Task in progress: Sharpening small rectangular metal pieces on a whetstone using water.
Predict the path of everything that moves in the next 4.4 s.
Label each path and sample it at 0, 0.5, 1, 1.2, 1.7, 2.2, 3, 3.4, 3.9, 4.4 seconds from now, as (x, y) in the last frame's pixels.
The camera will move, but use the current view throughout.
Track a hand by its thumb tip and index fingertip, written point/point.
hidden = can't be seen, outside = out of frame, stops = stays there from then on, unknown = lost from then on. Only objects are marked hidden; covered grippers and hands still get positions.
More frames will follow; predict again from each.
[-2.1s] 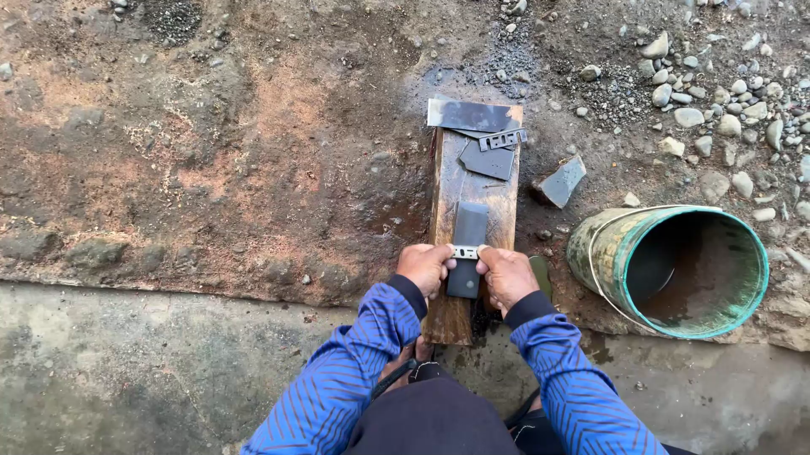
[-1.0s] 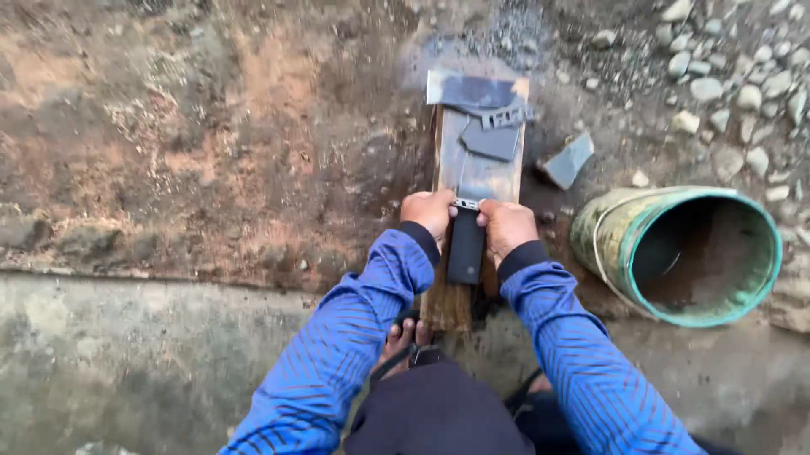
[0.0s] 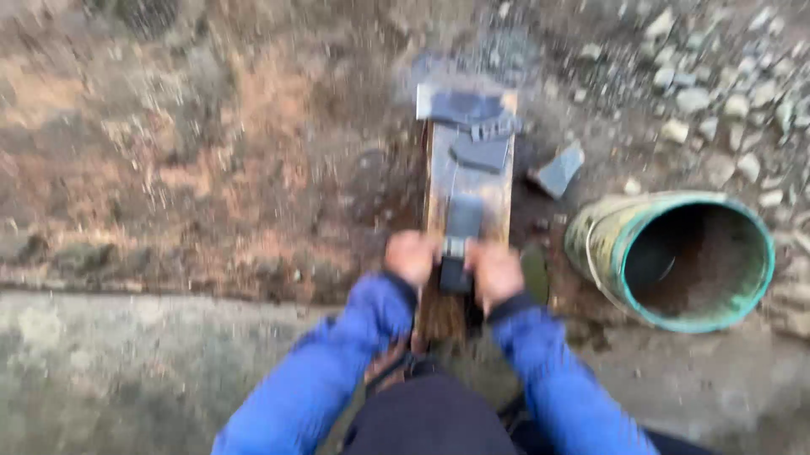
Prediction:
small slotted rectangular metal piece: (454, 249) (458, 211) (450, 258) (456, 211) (460, 248) (462, 247) (465, 207) (464, 201) (454, 249) (455, 230)
left hand: (438, 244)/(438, 246) (439, 202)/(440, 218) (435, 242)/(432, 262) (441, 218)/(440, 228) (445, 244)/(441, 254) (446, 241)/(444, 250) (451, 204)/(445, 218) (447, 209)/(446, 223) (438, 242)/(435, 260) (437, 227)/(434, 242)
right hand: (474, 246)/(467, 253) (475, 212)/(473, 228) (469, 252)/(467, 269) (473, 223)/(468, 237) (478, 252)/(478, 268) (484, 245)/(476, 255) (484, 220)/(476, 233) (483, 199)/(479, 217) (473, 246)/(469, 261) (471, 232)/(469, 244)

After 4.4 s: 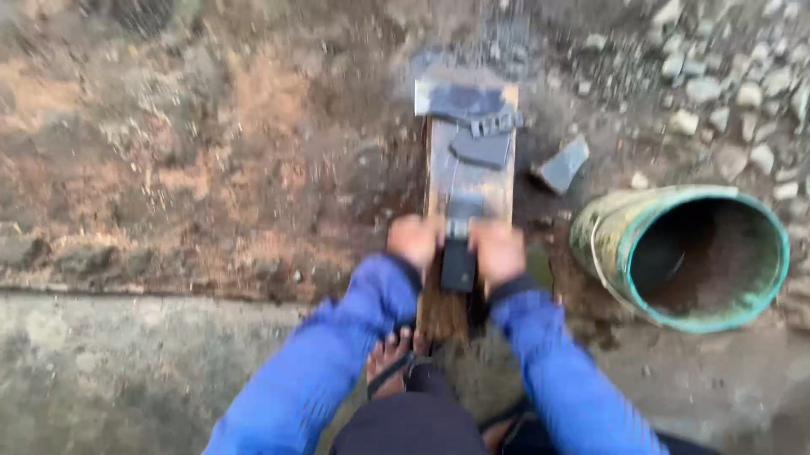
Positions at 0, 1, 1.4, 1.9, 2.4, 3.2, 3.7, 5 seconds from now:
small slotted rectangular metal piece: (457, 229) (454, 264) (456, 251) (457, 219) (453, 264) (481, 231) (477, 244) (477, 264)
left hand: (438, 226)/(435, 241) (436, 258)/(436, 273) (436, 246)/(435, 259) (441, 216)/(439, 235) (435, 260)/(436, 272) (461, 223)/(463, 242) (464, 245)/(460, 262) (468, 254)/(455, 257)
right hand: (474, 231)/(471, 243) (477, 249)/(475, 261) (474, 245)/(470, 258) (477, 230)/(475, 239) (474, 248)/(472, 265) (502, 230)/(502, 250) (489, 242)/(494, 257) (494, 258)/(494, 281)

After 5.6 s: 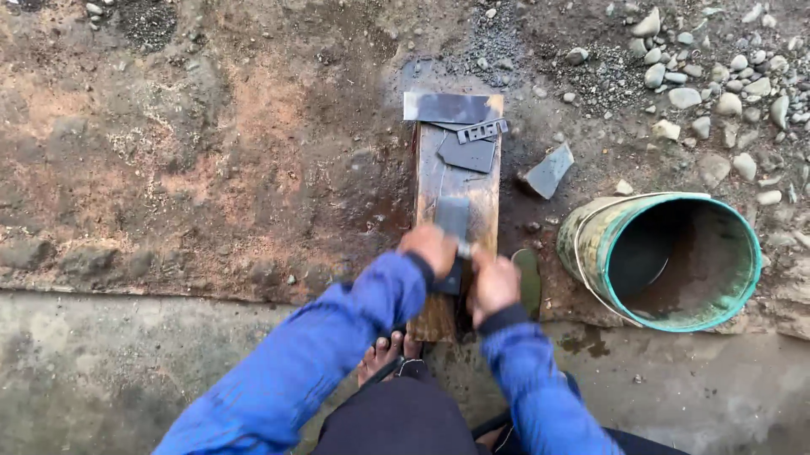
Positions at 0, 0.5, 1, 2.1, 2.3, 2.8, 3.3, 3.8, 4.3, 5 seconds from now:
small slotted rectangular metal piece: (463, 249) (463, 254) (465, 228) (561, 225) (626, 239) (573, 254) (525, 268) (467, 259) (468, 264) (460, 259)
left hand: (453, 238)/(439, 246) (453, 244)/(446, 244) (455, 221)/(448, 227) (557, 205)/(555, 228) (604, 218)/(585, 259) (426, 274)/(428, 298) (407, 246)/(415, 257) (456, 281)/(453, 251) (452, 276)/(457, 264) (443, 270)/(444, 244)
right hand: (478, 248)/(477, 269) (475, 253)/(475, 269) (478, 231)/(473, 248) (567, 249)/(577, 226) (634, 263)/(641, 243) (604, 243)/(605, 248) (537, 274)/(539, 283) (484, 267)/(476, 256) (484, 268)/(476, 258) (473, 267)/(466, 263)

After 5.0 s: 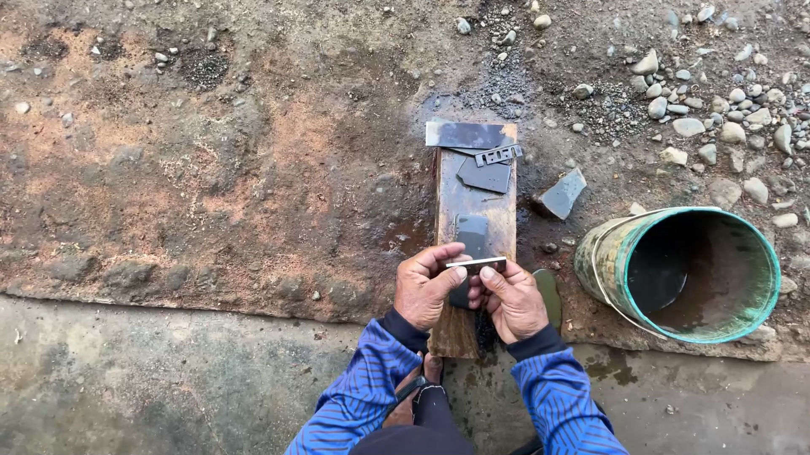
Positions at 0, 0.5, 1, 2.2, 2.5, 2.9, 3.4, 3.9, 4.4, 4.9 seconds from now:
small slotted rectangular metal piece: (476, 263) (477, 266) (476, 268) (479, 270) (490, 270) (487, 268) (487, 264) (487, 262) (501, 255) (468, 274)
left hand: (459, 271)/(460, 248) (460, 275)/(455, 236) (459, 276)/(462, 238) (465, 284)/(467, 228) (464, 277)/(471, 265) (461, 277)/(469, 262) (461, 273)/(448, 229) (460, 271)/(436, 228) (466, 305)/(456, 287) (462, 291)/(467, 303)
right hand: (488, 271)/(482, 269) (490, 275)/(489, 270) (488, 278)/(486, 271) (492, 280)/(488, 269) (503, 282)/(506, 269) (501, 279)/(500, 268) (501, 275)/(500, 269) (500, 273)/(499, 269) (501, 262)/(507, 260) (467, 290)/(468, 278)

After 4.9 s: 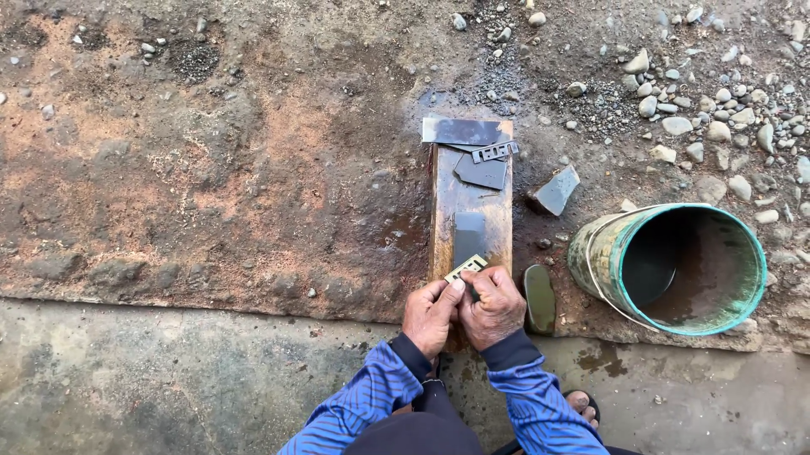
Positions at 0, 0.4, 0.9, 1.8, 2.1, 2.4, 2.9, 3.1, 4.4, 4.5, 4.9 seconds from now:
small slotted rectangular metal piece: (464, 269) (460, 272) (462, 278) (465, 275) (465, 273) (464, 244) (466, 285) (470, 239) (472, 258) (470, 289) (471, 281)
left hand: (459, 286)/(462, 298) (449, 286)/(453, 302) (441, 287)/(445, 297) (448, 277)/(449, 289) (446, 269)/(447, 286) (449, 245)/(448, 258) (449, 270)/(451, 283) (456, 244)/(453, 253) (456, 257)/(455, 270) (455, 269)/(456, 283) (453, 266)/(454, 281)
right hand: (463, 285)/(464, 273) (457, 289)/(460, 275) (493, 270)/(487, 291) (480, 274)/(481, 287) (480, 276)/(479, 283) (482, 251)/(480, 259) (484, 281)/(480, 288) (486, 241)/(482, 252) (487, 272)/(488, 280) (490, 286)/(486, 291) (486, 278)/(481, 286)

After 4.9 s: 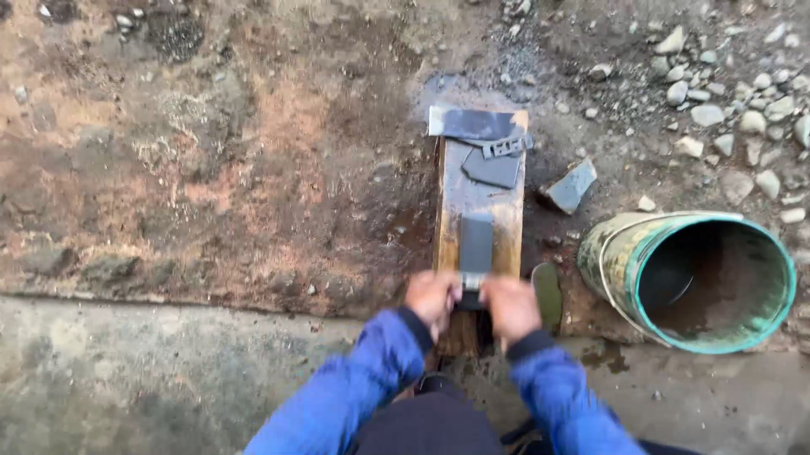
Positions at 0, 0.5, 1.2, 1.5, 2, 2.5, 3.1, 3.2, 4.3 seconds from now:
small slotted rectangular metal piece: (471, 282) (473, 241) (471, 237) (469, 246) (472, 256) (467, 263) (466, 279) (471, 253) (466, 228)
left hand: (453, 266)/(454, 283) (460, 236)/(458, 249) (458, 235)/(455, 250) (454, 244)/(453, 259) (456, 254)/(455, 269) (450, 258)/(451, 271) (450, 263)/(450, 278) (452, 249)/(452, 264) (456, 242)/(450, 252)
right hand: (487, 278)/(481, 285) (488, 237)/(486, 248) (482, 252)/(482, 264) (484, 253)/(483, 261) (487, 263)/(484, 274) (484, 260)/(480, 270) (482, 275)/(482, 281) (487, 255)/(484, 264) (478, 245)/(482, 253)

